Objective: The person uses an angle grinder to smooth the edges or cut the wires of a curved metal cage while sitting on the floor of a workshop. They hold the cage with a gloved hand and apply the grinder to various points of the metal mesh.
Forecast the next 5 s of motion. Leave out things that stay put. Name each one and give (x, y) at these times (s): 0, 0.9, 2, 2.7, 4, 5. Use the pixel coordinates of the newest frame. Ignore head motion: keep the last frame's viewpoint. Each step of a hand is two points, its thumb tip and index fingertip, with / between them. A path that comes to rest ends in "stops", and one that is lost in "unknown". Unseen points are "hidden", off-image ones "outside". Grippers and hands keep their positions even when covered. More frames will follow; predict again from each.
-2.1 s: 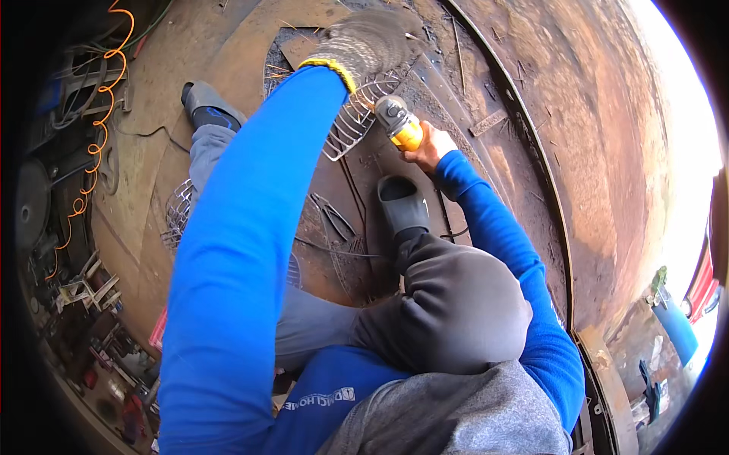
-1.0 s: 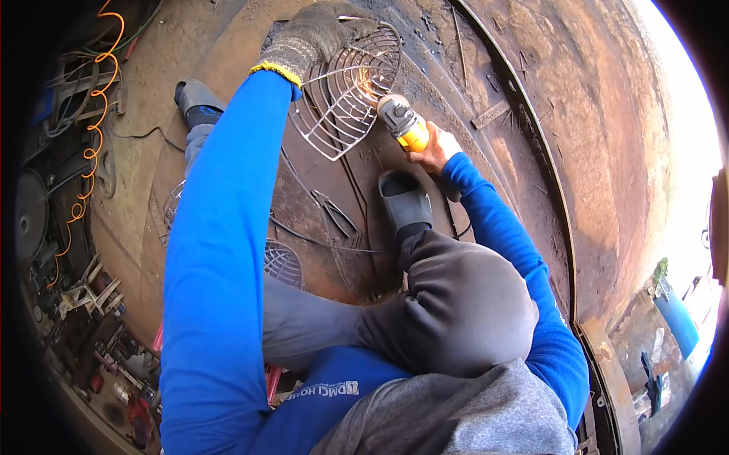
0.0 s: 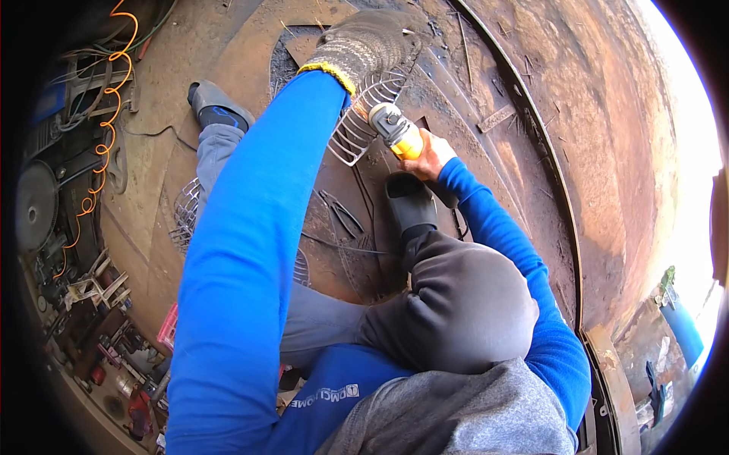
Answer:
curved metal wire cage: (364, 109) (369, 100) (380, 86) (383, 85) (360, 147) (366, 113)
left hand: (412, 39)/(411, 23) (417, 39)/(402, 26) (425, 43)/(427, 28) (431, 43)/(424, 28) (442, 73)/(435, 58) (406, 53)/(395, 39)

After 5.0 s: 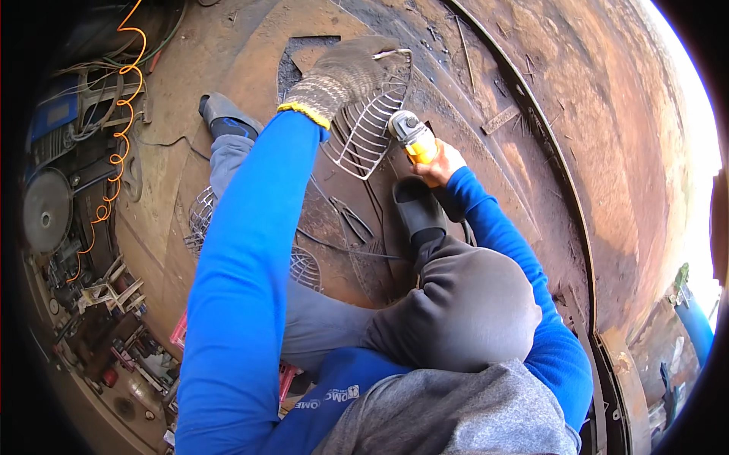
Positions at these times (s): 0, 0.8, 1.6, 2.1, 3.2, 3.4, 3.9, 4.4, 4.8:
curved metal wire cage: (369, 119) (359, 110) (376, 160) (397, 174) (388, 151) (387, 155) (384, 150) (385, 159) (378, 161)
yellow angle grinder: (419, 146) (415, 143) (425, 147) (426, 160) (421, 156) (419, 160) (424, 153) (423, 158) (424, 170)
left hand: (403, 59)/(393, 46) (369, 55)/(363, 43) (444, 90)/(423, 60) (472, 90)/(446, 55) (446, 85)/(421, 54) (446, 90)/(421, 55) (429, 87)/(409, 53) (438, 102)/(418, 67) (418, 98)/(403, 63)
right hand: (413, 170)/(426, 148) (416, 166)/(425, 142) (416, 169)/(432, 150) (414, 182)/(432, 165) (411, 179)/(429, 160) (409, 183)/(428, 164) (412, 177)/(424, 160) (408, 172)/(410, 159) (414, 175)/(413, 169)

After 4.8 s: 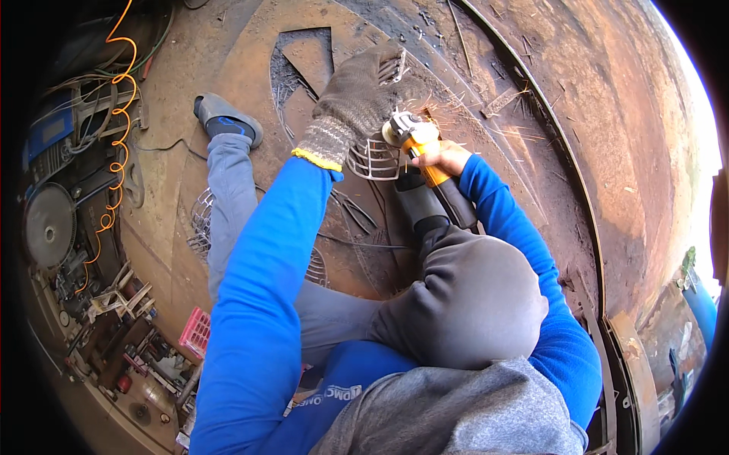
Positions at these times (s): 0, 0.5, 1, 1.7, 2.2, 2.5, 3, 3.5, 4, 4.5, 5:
curved metal wire cage: (375, 150) (371, 148) (361, 123) (353, 140) (355, 137) (354, 136) (353, 137) (360, 132) (388, 120) (391, 125) (352, 112)
yellow angle grinder: (424, 157) (424, 154) (449, 160) (425, 149) (421, 140) (423, 142) (422, 138) (451, 141) (433, 124) (430, 121) (438, 130)
left hand: (412, 83)/(395, 49) (395, 87)/(374, 57) (321, 114)/(310, 95) (318, 173)/(294, 151) (322, 168)/(300, 147) (323, 164)/(300, 142) (323, 164)/(298, 140) (328, 156)/(301, 132) (395, 63)/(351, 38) (406, 72)/(369, 37) (352, 52)/(349, 45)
right hand: (414, 163)/(413, 156) (411, 157)/(412, 149) (445, 158)/(439, 158) (417, 145)/(411, 143) (413, 134)/(408, 136) (413, 134)/(411, 140) (407, 127)/(409, 134) (439, 156)/(441, 143) (424, 148)/(441, 131) (419, 145)/(433, 132) (433, 157)/(439, 127)

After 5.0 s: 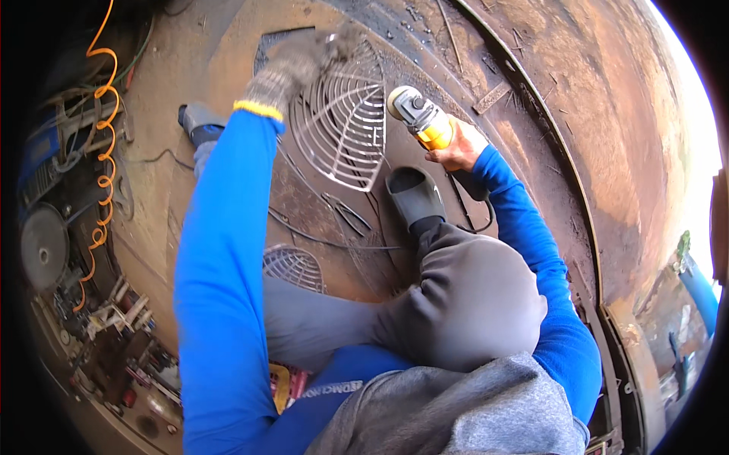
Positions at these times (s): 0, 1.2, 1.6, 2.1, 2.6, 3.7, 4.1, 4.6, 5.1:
curved metal wire cage: (342, 114) (356, 104) (360, 96) (357, 97) (352, 106) (355, 106) (355, 104) (350, 107) (353, 117)
yellow angle grinder: (431, 129) (399, 147) (396, 148) (397, 147) (426, 136) (398, 156) (399, 157) (406, 149) (402, 155)
left hand: (341, 51)/(337, 44) (393, 21)/(380, 18) (389, 20)/(371, 14) (393, 23)/(381, 14) (374, 23)/(354, 18) (380, 27)/(365, 20) (387, 24)/(366, 19) (383, 34)/(371, 26) (406, 39)/(389, 27)
right hand: (427, 157)/(432, 125) (412, 168)/(408, 138) (411, 169)/(408, 140) (412, 168)/(407, 139) (429, 161)/(433, 133) (409, 180)/(408, 150) (409, 180)/(407, 150) (418, 176)/(419, 147) (408, 183)/(411, 155)

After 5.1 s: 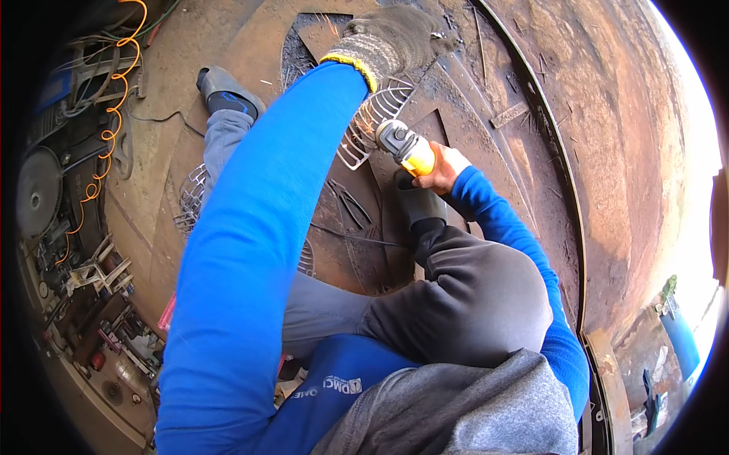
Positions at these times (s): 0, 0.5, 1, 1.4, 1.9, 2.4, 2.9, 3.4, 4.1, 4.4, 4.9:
curved metal wire cage: (376, 108) (384, 105) (387, 103) (392, 105) (396, 104) (377, 77) (401, 81) (410, 77) (417, 74) (422, 70) (425, 70)
yellow angle grinder: (413, 154) (413, 151) (409, 150) (411, 151) (412, 151) (431, 156) (431, 153) (410, 151) stops
left hand: (441, 43)/(426, 30) (460, 50)/(438, 29) (450, 48)/(436, 32) (453, 50)/(442, 34) (466, 53)/(445, 35) (393, 27)/(376, 9) (392, 48)/(376, 36) (389, 66)/(370, 50) (394, 60)/(387, 41) (406, 58)/(389, 46) (409, 59)/(402, 40)
right hand: (416, 182)/(423, 155) (414, 177)/(423, 152) (414, 179)/(421, 149) (416, 178)/(422, 149) (417, 178)/(422, 149) (431, 182)/(437, 152) (428, 180)/(434, 149) (410, 177)/(420, 150) (413, 177)/(421, 148) stops

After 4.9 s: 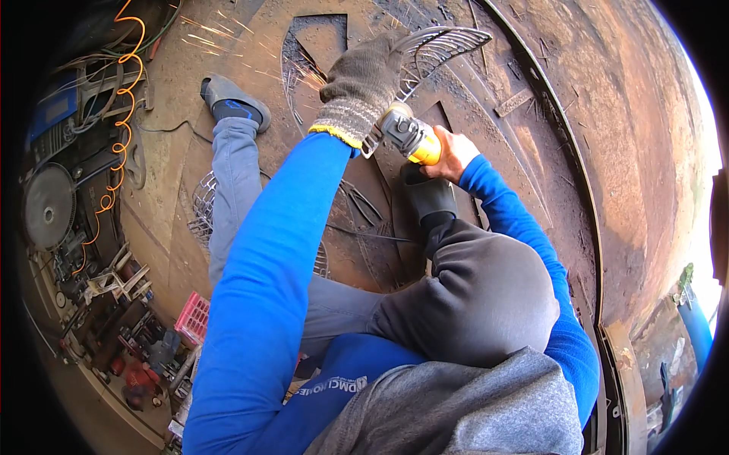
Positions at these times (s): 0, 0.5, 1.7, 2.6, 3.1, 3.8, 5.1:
curved metal wire cage: (421, 63) (414, 65) (408, 63) (418, 68) (415, 70) (414, 70) (407, 72)
left hand: (403, 52)/(395, 34) (396, 47)/(379, 35) (389, 41)/(364, 27) (396, 54)/(381, 51) (394, 56)/(379, 53) (391, 56)/(379, 49) (385, 54)/(373, 45)
right hand: (424, 170)/(431, 141) (427, 171)/(430, 139) (429, 169)/(432, 138) (428, 175)/(425, 150) (424, 174)/(418, 153) stops

